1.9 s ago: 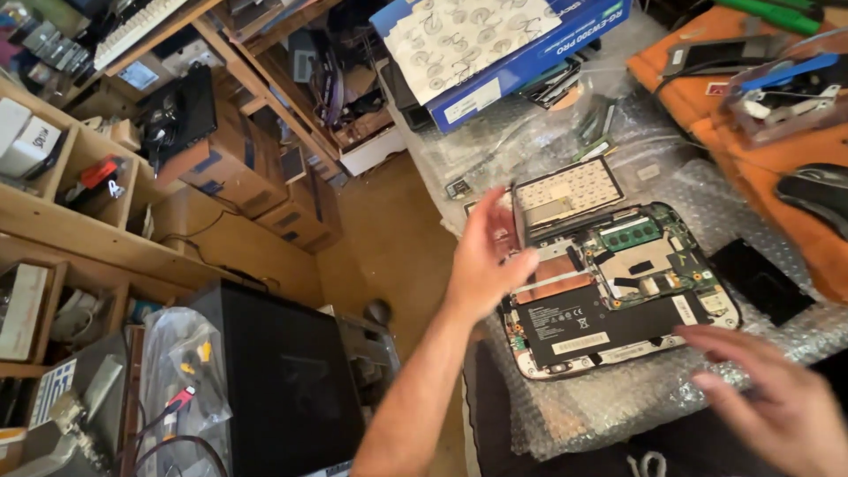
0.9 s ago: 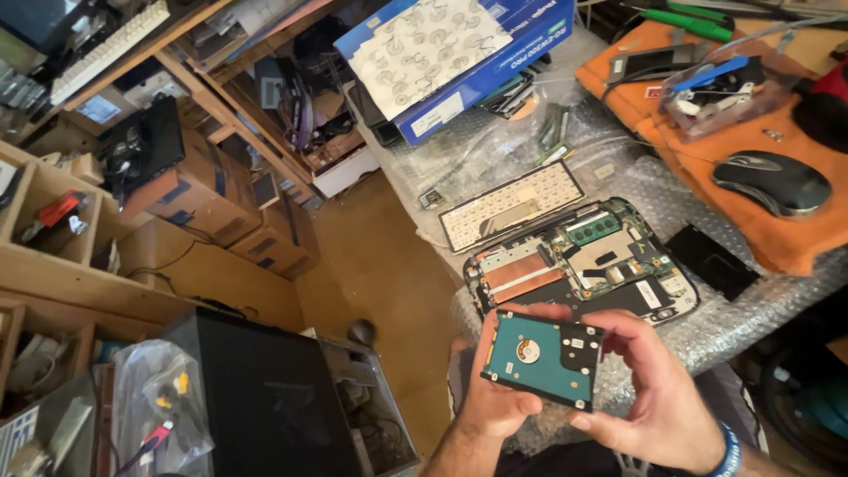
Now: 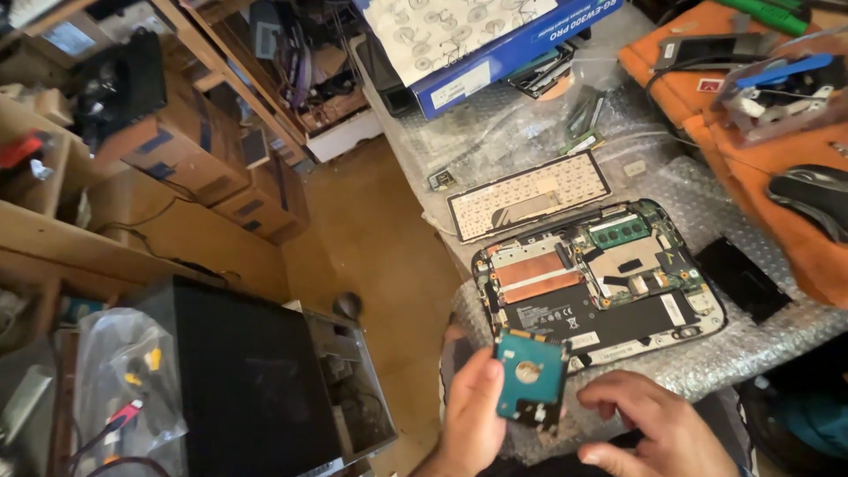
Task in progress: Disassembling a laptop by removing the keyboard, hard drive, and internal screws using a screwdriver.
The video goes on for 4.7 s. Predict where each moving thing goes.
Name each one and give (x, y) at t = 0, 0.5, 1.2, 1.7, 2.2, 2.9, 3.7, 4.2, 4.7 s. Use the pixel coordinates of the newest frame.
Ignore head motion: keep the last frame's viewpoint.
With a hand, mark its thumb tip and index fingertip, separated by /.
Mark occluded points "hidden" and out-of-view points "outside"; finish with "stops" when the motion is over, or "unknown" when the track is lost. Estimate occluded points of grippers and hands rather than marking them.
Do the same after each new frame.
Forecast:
teal 2.5-inch hard drive: (531, 379) (483, 316) (495, 274) (523, 262) (530, 263) stops
left hand: (499, 366)/(526, 347) (470, 332)/(473, 285) (482, 279)/(484, 245) (504, 262)/(514, 237) (512, 260)/(524, 237) stops
right hand: (586, 456)/(587, 395) (583, 281)/(568, 255) (563, 283)/(551, 244) (582, 271)/(566, 237) (578, 274)/(565, 238) (573, 276)/(566, 241) (568, 263)/(566, 240) stops

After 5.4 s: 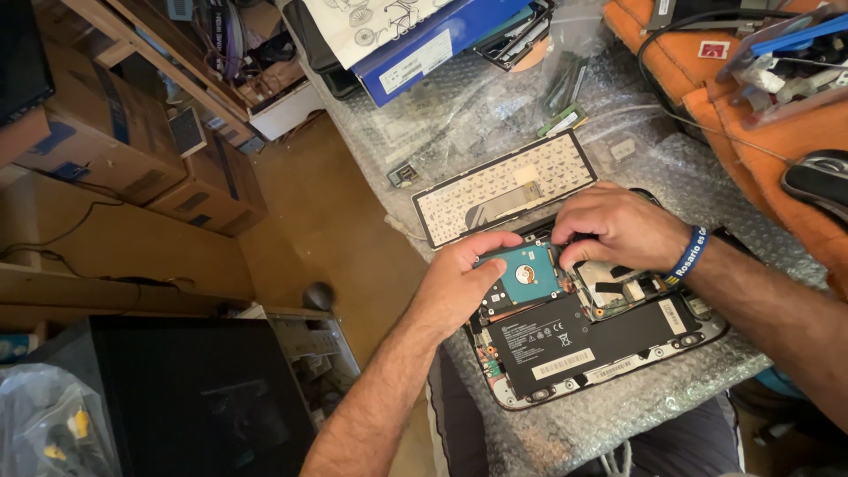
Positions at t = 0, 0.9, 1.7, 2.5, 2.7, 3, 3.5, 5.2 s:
left hand: (504, 266)/(520, 240) (512, 259)/(511, 240) (504, 256)/(510, 238) (395, 287)/(407, 274) (413, 306)/(416, 292) (436, 316)/(435, 298) (489, 321)/(483, 299) (518, 368)/(508, 313)
right hand: (561, 269)/(559, 243) (561, 274)/(561, 248) (560, 267)/(562, 246) (544, 315)/(500, 266) (543, 315)/(503, 274) (536, 314)/(505, 279) (552, 300)/(527, 257) unknown

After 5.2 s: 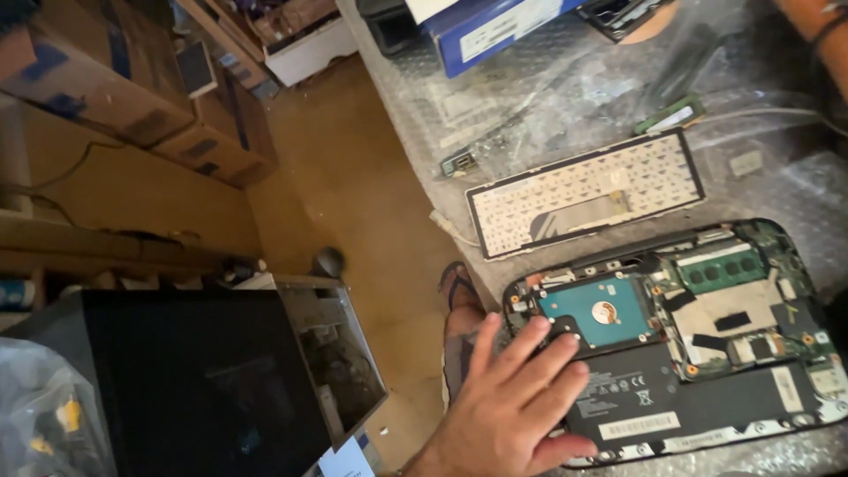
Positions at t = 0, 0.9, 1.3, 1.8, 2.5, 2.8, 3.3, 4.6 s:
metal drive bracket with black backing: hidden outside outside outside outside (671, 402) (614, 328) (606, 320)
left hand: (596, 453)/(584, 373) outside/(582, 424) outside outside outside outside/(540, 423) (514, 443)/(502, 388) (602, 392)/(586, 358)

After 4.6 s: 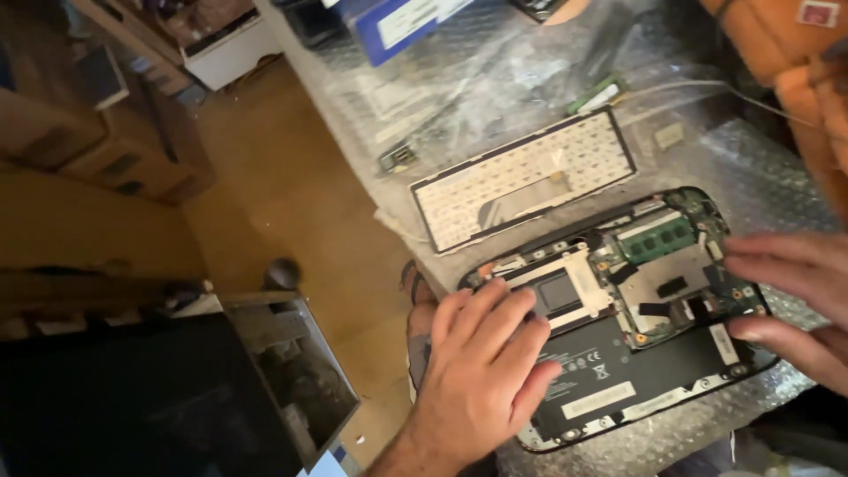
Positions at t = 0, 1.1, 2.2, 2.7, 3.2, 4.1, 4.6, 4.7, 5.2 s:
left hand: (562, 363)/(543, 332) (584, 327)/(584, 276) (570, 329)/(580, 289) (573, 332)/(586, 289) (579, 325)/(593, 286) (579, 374)/(546, 311) (550, 423)/(516, 313) stops
right hand: (740, 327)/(730, 257) (758, 389)/(745, 332) (764, 397)/(742, 334) (754, 401)/(734, 335) (755, 405)/(735, 336) (707, 416)/(683, 337) (622, 369)/(589, 292) (621, 369)/(589, 293) (624, 376)/(590, 295)

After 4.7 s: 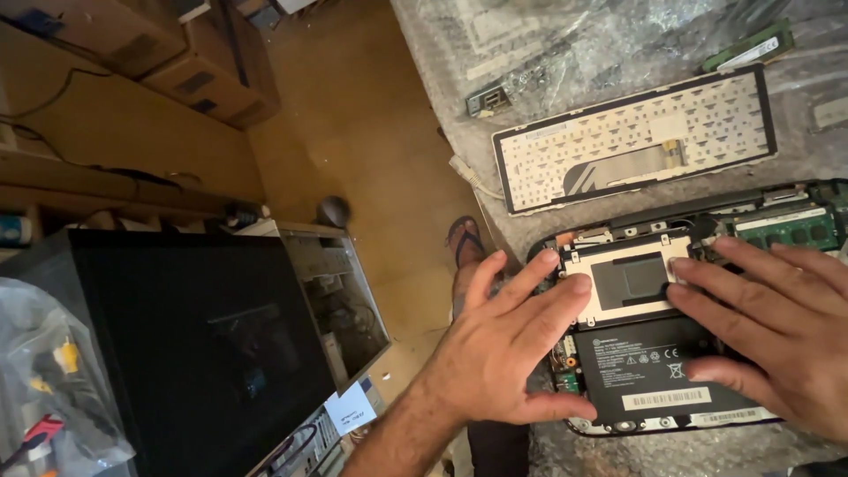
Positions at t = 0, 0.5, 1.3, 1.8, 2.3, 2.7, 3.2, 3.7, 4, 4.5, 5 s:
small clear plastic screw case: (832, 117) (832, 117) (832, 117) (832, 117) (832, 117) (832, 117) (823, 118) (823, 111) (836, 114) outside outside
left hand: (596, 416)/(583, 292) (599, 413)/(579, 290) (599, 430)/(587, 308) (595, 437)/(576, 320) (609, 257)/(603, 222) (669, 183)/(658, 155) (796, 165)/(823, 100) (795, 162)/(834, 75) (793, 160)/(845, 82) (821, 180)/outside (797, 423)/outside
right hand: (688, 372)/(671, 284) (688, 379)/(671, 287) (681, 375)/(674, 293) (780, 407)/(780, 310) outside outside outside outside outside outside outside

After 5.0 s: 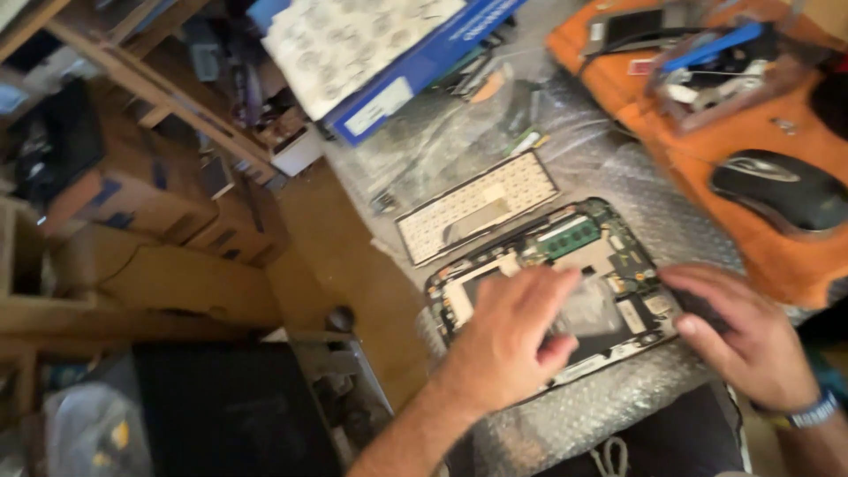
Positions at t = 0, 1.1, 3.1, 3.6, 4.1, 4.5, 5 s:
small clear plastic screw case: (584, 307) hidden hidden (560, 421) (547, 408) (546, 417) (550, 430)
right hand: (680, 323)/(666, 280) (601, 395)/(579, 356) unknown

